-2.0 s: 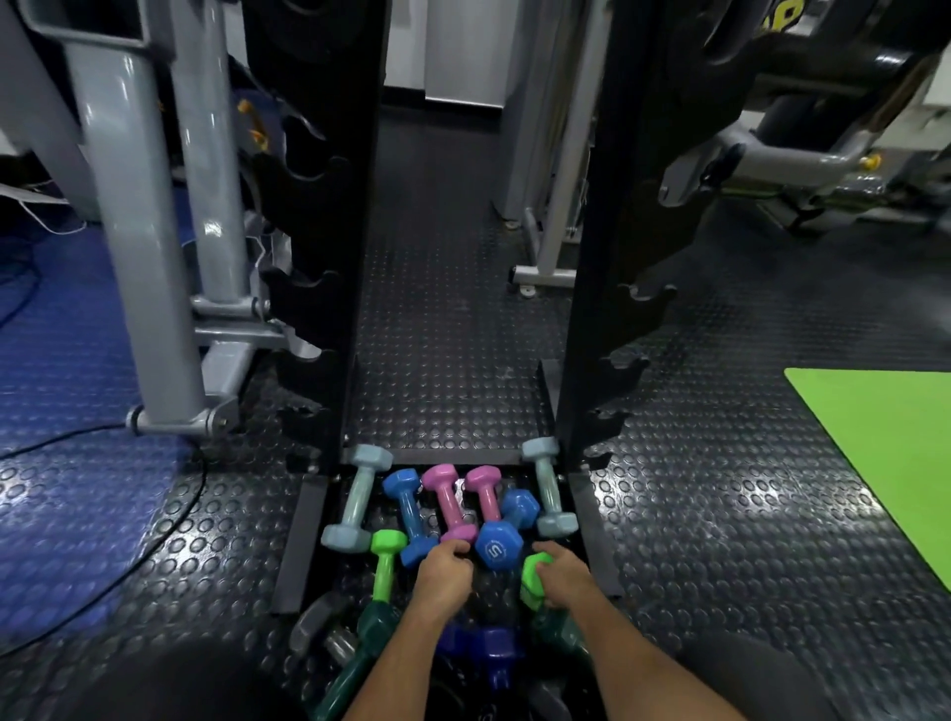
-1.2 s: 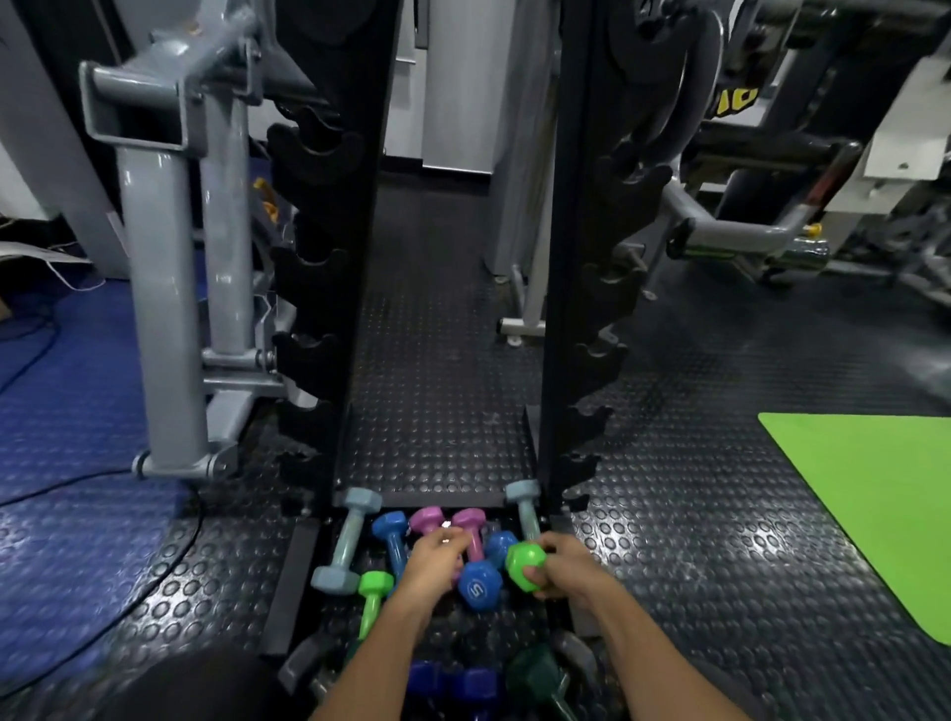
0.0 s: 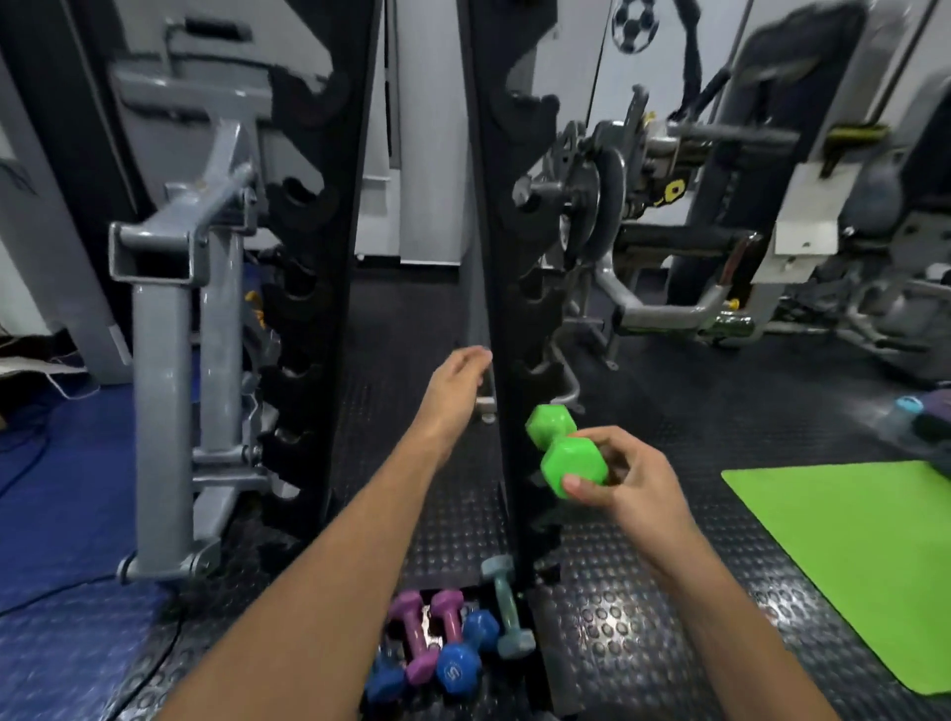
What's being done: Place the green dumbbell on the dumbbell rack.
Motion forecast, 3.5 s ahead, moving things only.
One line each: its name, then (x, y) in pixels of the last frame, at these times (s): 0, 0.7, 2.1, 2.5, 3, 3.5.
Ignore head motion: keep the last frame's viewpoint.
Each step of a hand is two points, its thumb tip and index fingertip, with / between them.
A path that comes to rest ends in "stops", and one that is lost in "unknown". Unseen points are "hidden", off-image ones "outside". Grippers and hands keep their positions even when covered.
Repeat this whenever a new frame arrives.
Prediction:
green dumbbell: (563, 449) (641, 126) (545, 91) (541, 95) (542, 92) (545, 87)
left hand: (486, 355)/(494, 354) (494, 91)/(467, 98) (474, 89)/(476, 97) (481, 81)/(483, 94) (481, 100)/(481, 102) (405, 420)/(416, 410)
right hand: (559, 488)/(568, 445) (631, 164)/(656, 103) (537, 102)/(543, 60) (529, 106)/(533, 65) (530, 92)/(563, 34) (490, 380)/(515, 340)

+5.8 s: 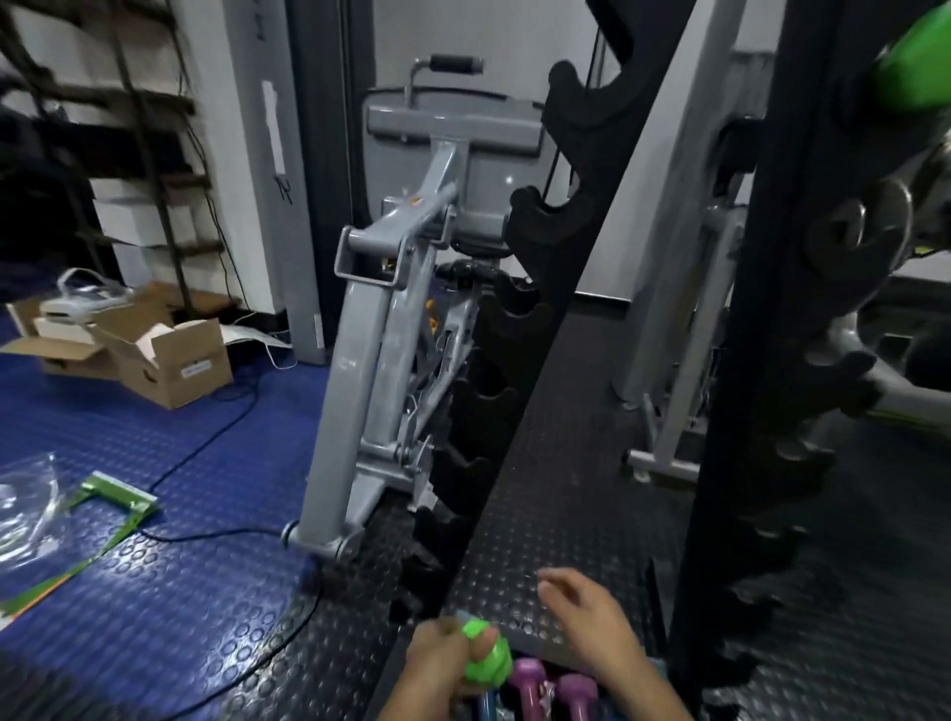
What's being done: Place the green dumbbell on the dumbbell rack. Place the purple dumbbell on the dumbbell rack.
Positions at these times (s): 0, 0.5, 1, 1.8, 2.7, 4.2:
green dumbbell: (484, 656) (523, 574) (589, 293) outside (594, 34) (586, 46)
left hand: (505, 646)/(486, 647) (529, 551)/(522, 554) (581, 314)/(565, 303) outside (620, 23)/(587, 31) (553, 349)/(531, 332)
right hand: (538, 591)/(534, 583) (555, 517)/(545, 540) (601, 309)/(610, 288) (652, 72)/(631, 101) (651, 101)/(643, 93) (622, 386)/(633, 343)

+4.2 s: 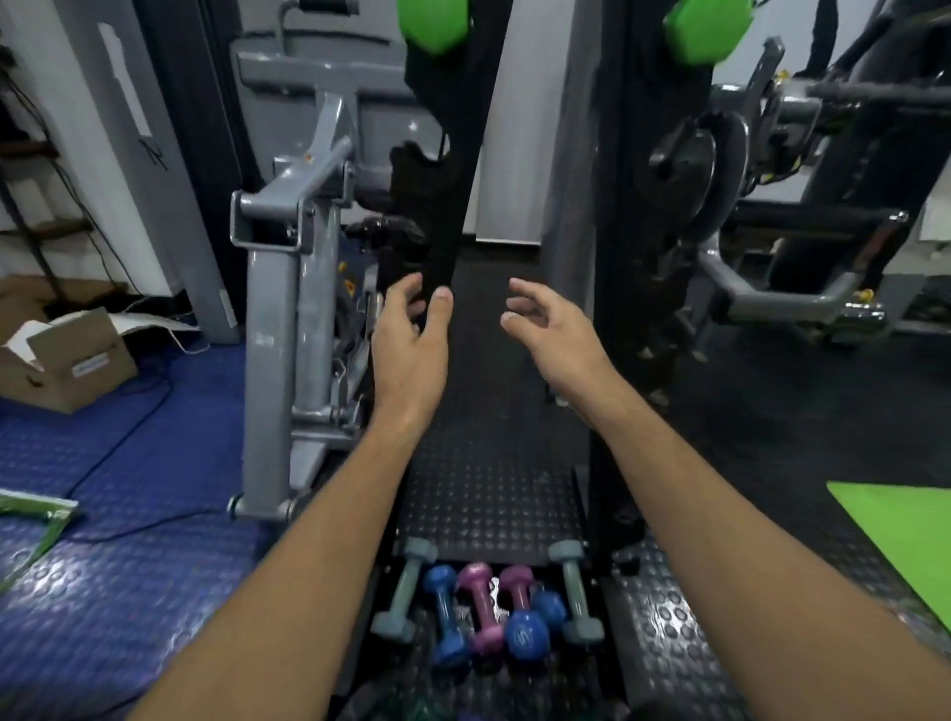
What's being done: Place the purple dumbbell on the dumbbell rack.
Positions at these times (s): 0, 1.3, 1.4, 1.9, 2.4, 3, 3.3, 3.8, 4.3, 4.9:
purple dumbbell: (519, 593) (519, 593) (519, 593) (514, 594) (501, 589) (535, 527) (591, 439) (768, 203) (764, 120) (695, 151)
left hand: (442, 292)/(425, 280) (473, 613)/(473, 615) (474, 619)/(472, 619) (466, 628)/(467, 624) (477, 585)/(482, 585) (505, 511)/(500, 516) (550, 412)/(563, 410) (603, 157)/(591, 151) (620, 126)/(637, 126) (624, 127)/(656, 123)
right hand: (502, 315)/(511, 279) (535, 640)/(553, 629) (529, 616)/(538, 610) (532, 643)/(529, 638) (519, 620)/(508, 595) (543, 568)/(537, 528) (597, 505)/(593, 455) (750, 317)/(775, 244) (755, 149)/(771, 104) (683, 151)/(692, 122)

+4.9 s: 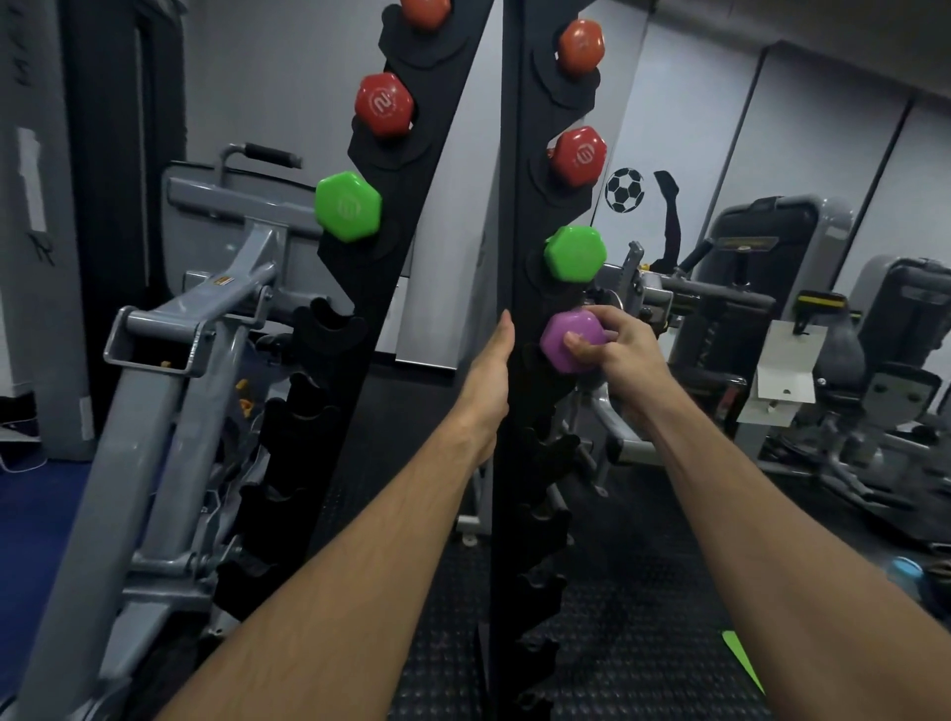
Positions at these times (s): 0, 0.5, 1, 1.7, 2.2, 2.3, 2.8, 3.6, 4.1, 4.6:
purple dumbbell: outside outside outside outside outside outside outside (350, 660) (347, 530) (269, 374)
left hand: (511, 321)/(537, 322) (507, 320)/(510, 314) (489, 372)/(484, 365) (369, 700)/(364, 687) outside outside outside (359, 685)/(370, 649) (354, 556)/(366, 517) (280, 401)/(289, 349)
right hand: (562, 341)/(570, 318) (564, 345)/(570, 333) (556, 371)/(612, 335) outside outside outside outside (401, 599)/(403, 596) (425, 398)/(405, 415) (401, 305)/(384, 328)

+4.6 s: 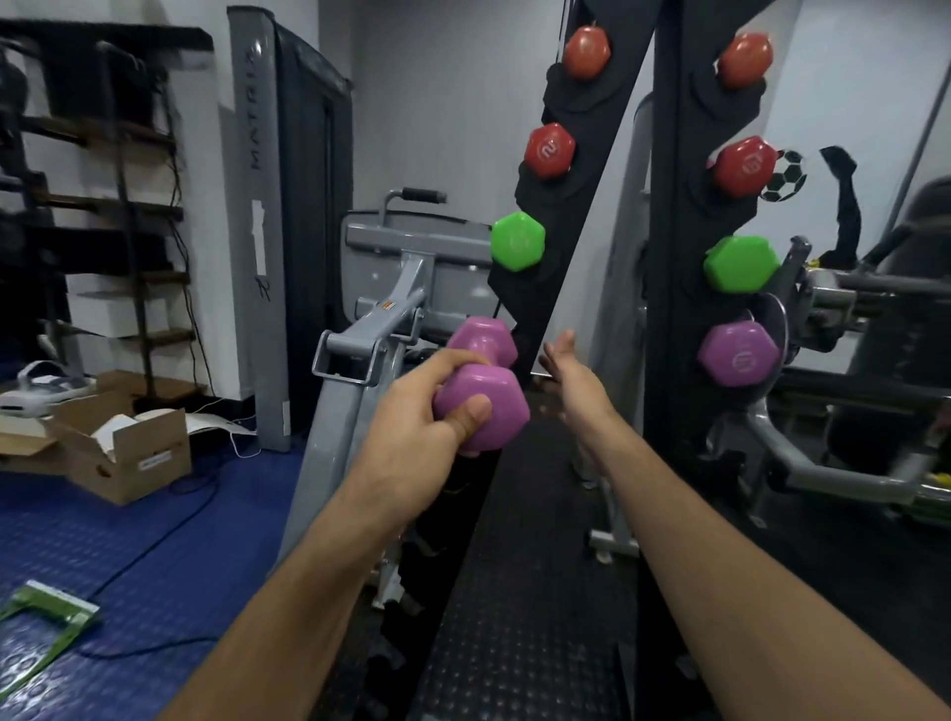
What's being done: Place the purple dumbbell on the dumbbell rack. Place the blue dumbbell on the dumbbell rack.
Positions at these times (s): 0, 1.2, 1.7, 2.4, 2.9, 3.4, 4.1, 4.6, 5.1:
purple dumbbell: (481, 384) (469, 315) (490, 324) (488, 322) stops
blue dumbbell: outside outside outside outside outside outside outside outside (654, 642)
left hand: (484, 405)/(491, 364) (467, 310)/(475, 294) (489, 315)/(496, 301) (514, 326)/(472, 305) (544, 573)/(514, 539) outside outside (544, 705)/(544, 707) (599, 552)/(599, 547)
right hand: (566, 322)/(543, 342) (565, 336)/(540, 340) (572, 339)/(542, 341) (557, 348)/(542, 348) (553, 569)/(557, 547) outside outside outside (660, 720)/(647, 670)

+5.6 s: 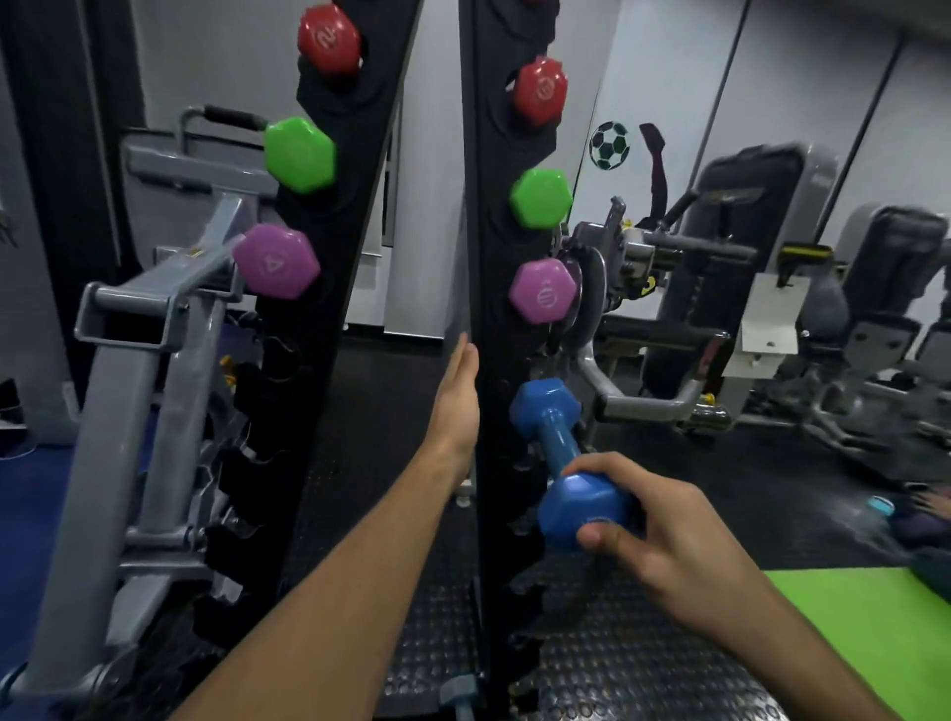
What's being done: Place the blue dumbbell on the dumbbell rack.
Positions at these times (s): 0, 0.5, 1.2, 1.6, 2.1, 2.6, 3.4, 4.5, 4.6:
blue dumbbell: (563, 458) (587, 383) (565, 382) (567, 374) (555, 377) (537, 381) (532, 383) (544, 384) hidden
left hand: (473, 344)/(465, 332) (485, 323)/(492, 324) (479, 335)/(480, 321) (479, 334)/(478, 321) (477, 338)/(481, 325) (481, 339)/(484, 323) (480, 344)/(481, 327) (323, 706)/(309, 708) outside
right hand: (578, 536)/(567, 484) (585, 423)/(579, 387) (563, 397)/(560, 368) (561, 384)/(563, 358) (552, 386)/(547, 352) (528, 402)/(555, 331) (526, 398)/(536, 359) (359, 680)/(369, 642) (351, 685)/(361, 646)

